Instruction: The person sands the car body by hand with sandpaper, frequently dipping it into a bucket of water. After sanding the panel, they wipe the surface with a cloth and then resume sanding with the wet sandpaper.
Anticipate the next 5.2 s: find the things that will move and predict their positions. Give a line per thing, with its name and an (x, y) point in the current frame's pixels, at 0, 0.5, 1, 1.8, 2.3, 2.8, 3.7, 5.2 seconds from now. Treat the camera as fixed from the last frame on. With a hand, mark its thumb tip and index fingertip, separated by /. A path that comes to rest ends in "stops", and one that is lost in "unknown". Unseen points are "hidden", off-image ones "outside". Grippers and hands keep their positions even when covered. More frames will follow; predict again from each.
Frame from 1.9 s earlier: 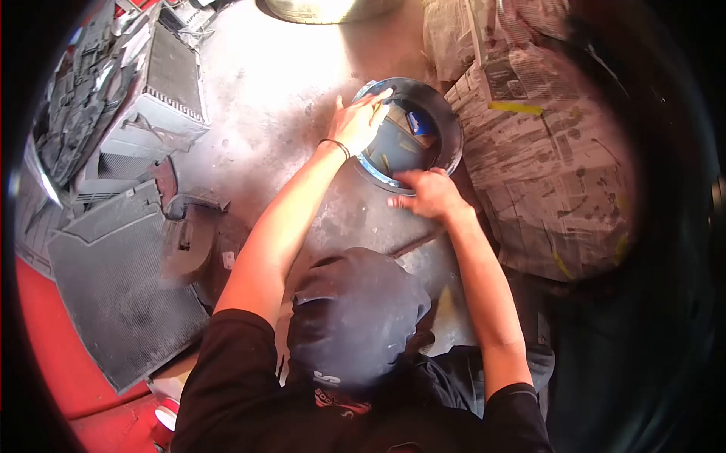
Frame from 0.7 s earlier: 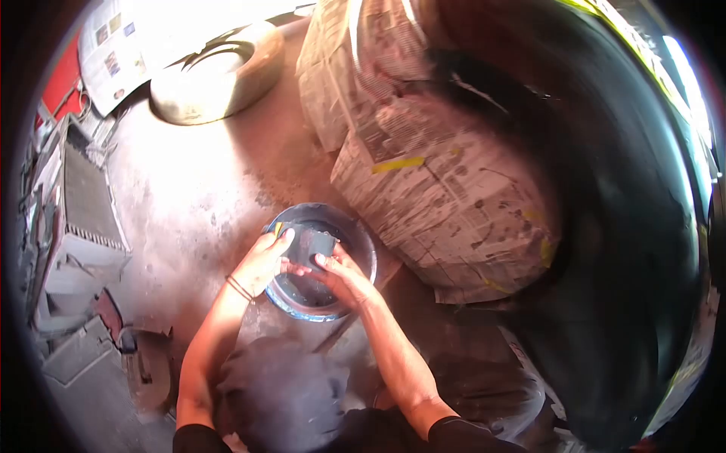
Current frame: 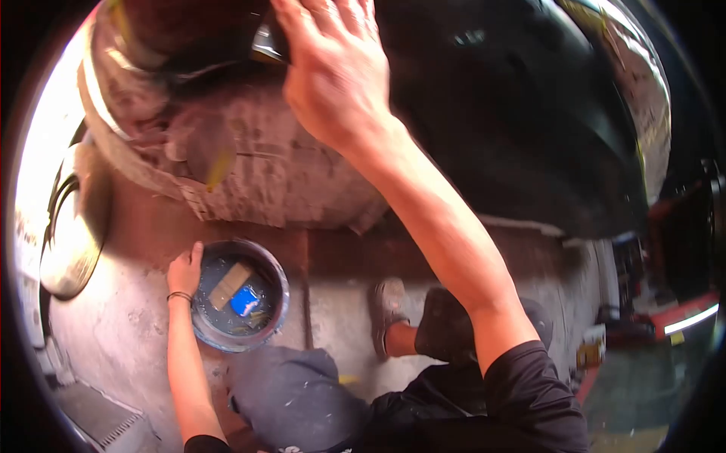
folded dark sandpaper with yellow backing: (278, 36) (355, 189) (420, 178) hidden hidden hidden hidden hidden
left hand: (198, 244)/(193, 261) (196, 249)/(181, 252) (195, 246)/(179, 249) (208, 259)/(173, 256) (209, 259)/(173, 251) (202, 256)/(168, 254) (186, 251)/(155, 259) (217, 251)/(178, 260)
right hand: (291, 46)/outside (360, 190)/(391, 152) (419, 180)/(440, 181) (472, 156)/(459, 174) (451, 170)/(452, 182) (431, 174)/(444, 175) (439, 204)/(430, 192) (440, 171)/(448, 181)

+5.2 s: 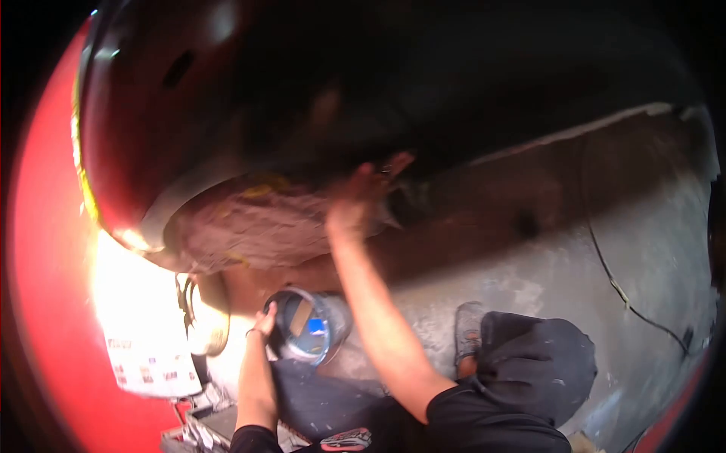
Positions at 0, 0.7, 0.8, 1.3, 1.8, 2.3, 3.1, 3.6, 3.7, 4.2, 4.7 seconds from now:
folded dark sandpaper with yellow backing: hidden hidden hidden hidden hidden hidden hidden (457, 225) (472, 232) (482, 227) (419, 186)
left hand: (274, 301)/(260, 312) (276, 303)/(259, 311) (277, 302)/(259, 310) (276, 301)/(260, 310) (276, 302)/(261, 310) (276, 303)/(259, 311) (275, 301)/(256, 312) (387, 259)/(393, 208) (391, 222)/(411, 174) (410, 198)/(439, 165) (303, 236)/(312, 180)
right hand: (358, 166)/(402, 156) (310, 185)/(353, 153) (281, 187)/(317, 152) (352, 152)/(405, 133) (326, 173)/(369, 145) (434, 151)/(439, 158) (382, 148)/(417, 148) (462, 221)/(453, 209) (480, 231)/(474, 221) (494, 228)/(485, 217) (410, 182)/(398, 168)

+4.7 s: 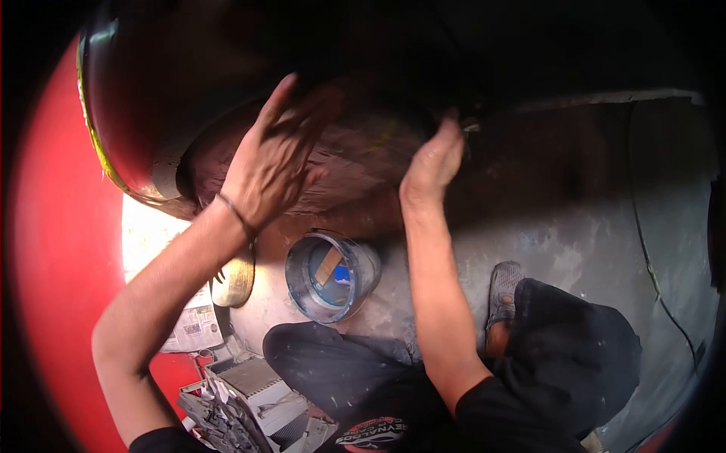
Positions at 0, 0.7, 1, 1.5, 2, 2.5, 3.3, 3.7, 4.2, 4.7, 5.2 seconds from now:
folded dark sandpaper with yellow backing: (463, 119) (271, 116) (262, 114) (281, 228) (295, 280) (345, 279) (304, 274) (323, 270) (326, 273) (314, 292) (315, 293)
left hand: (326, 170)/(338, 105) (272, 296)/(264, 276) (261, 297)/(263, 285) (309, 295)/(303, 288) (296, 292)/(289, 287) (301, 295)/(283, 281) (302, 295)/(284, 281) (302, 293)/(286, 279) (307, 292)/(297, 276) (301, 291)/(284, 279) (305, 293)/(287, 280)
right hand: (453, 111)/(438, 99) (267, 138)/(276, 88) (270, 140)/(280, 95) (281, 231)/(295, 230) (290, 286)/(305, 280) (343, 287)/(346, 278) (290, 262)/(296, 269) (319, 261)/(313, 257) (319, 259)/(314, 257) (313, 283)/(312, 285) (356, 266)/(352, 261)

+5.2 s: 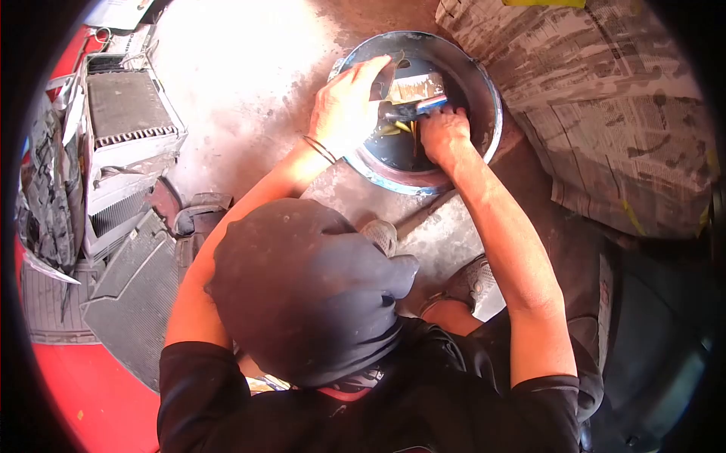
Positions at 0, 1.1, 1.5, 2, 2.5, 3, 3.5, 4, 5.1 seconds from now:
folded dark sandpaper with yellow backing: (395, 122) (388, 77) (397, 136) (397, 136) (397, 136) (397, 136) (397, 136) hidden hidden
small dark sandpaper scrap: (382, 82) (363, 72) (395, 91) (380, 87) (374, 65) (369, 73) (368, 75) hidden hidden
gray sandpaper sheet: hidden hidden hidden hidden hidden (409, 82) (429, 58) (444, 78) (405, 66)
left hand: (373, 98)/(387, 58) (375, 74)/(366, 47) (383, 92)/(389, 77) (382, 91)/(384, 77) (371, 73)/(370, 55) (377, 74)/(370, 49) (377, 79)/(370, 49) (395, 120)/(397, 78) (362, 35)/(390, 35)
right hand: (431, 137)/(426, 122) (394, 93)/(412, 103) (427, 91)/(422, 86) (409, 128)/(409, 123) (417, 125)/(421, 109) (424, 105)/(423, 94) (440, 83)/(421, 73) (459, 81)/(436, 69) (443, 84)/(440, 75)

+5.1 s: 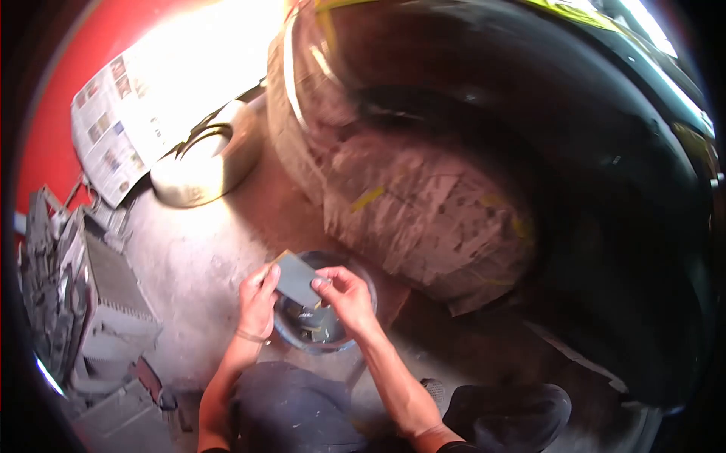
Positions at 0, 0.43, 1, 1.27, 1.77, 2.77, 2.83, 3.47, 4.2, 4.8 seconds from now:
gray sandpaper sheet: (297, 279) (307, 286) (384, 303) hidden hidden hidden hidden (155, 427) (641, 35) hidden
left hand: (277, 268)/(288, 265) (287, 283)/(295, 283) (188, 423)/(186, 423) unknown
right hand: (314, 282)/(315, 278) (309, 295)/(313, 286) (405, 325)/(376, 293) (560, 351)/(537, 319) outside (78, 214)/(92, 225) (75, 201)/(89, 212) (166, 378)/(202, 421) (604, 7)/(636, 33) (628, 54)/(643, 67)

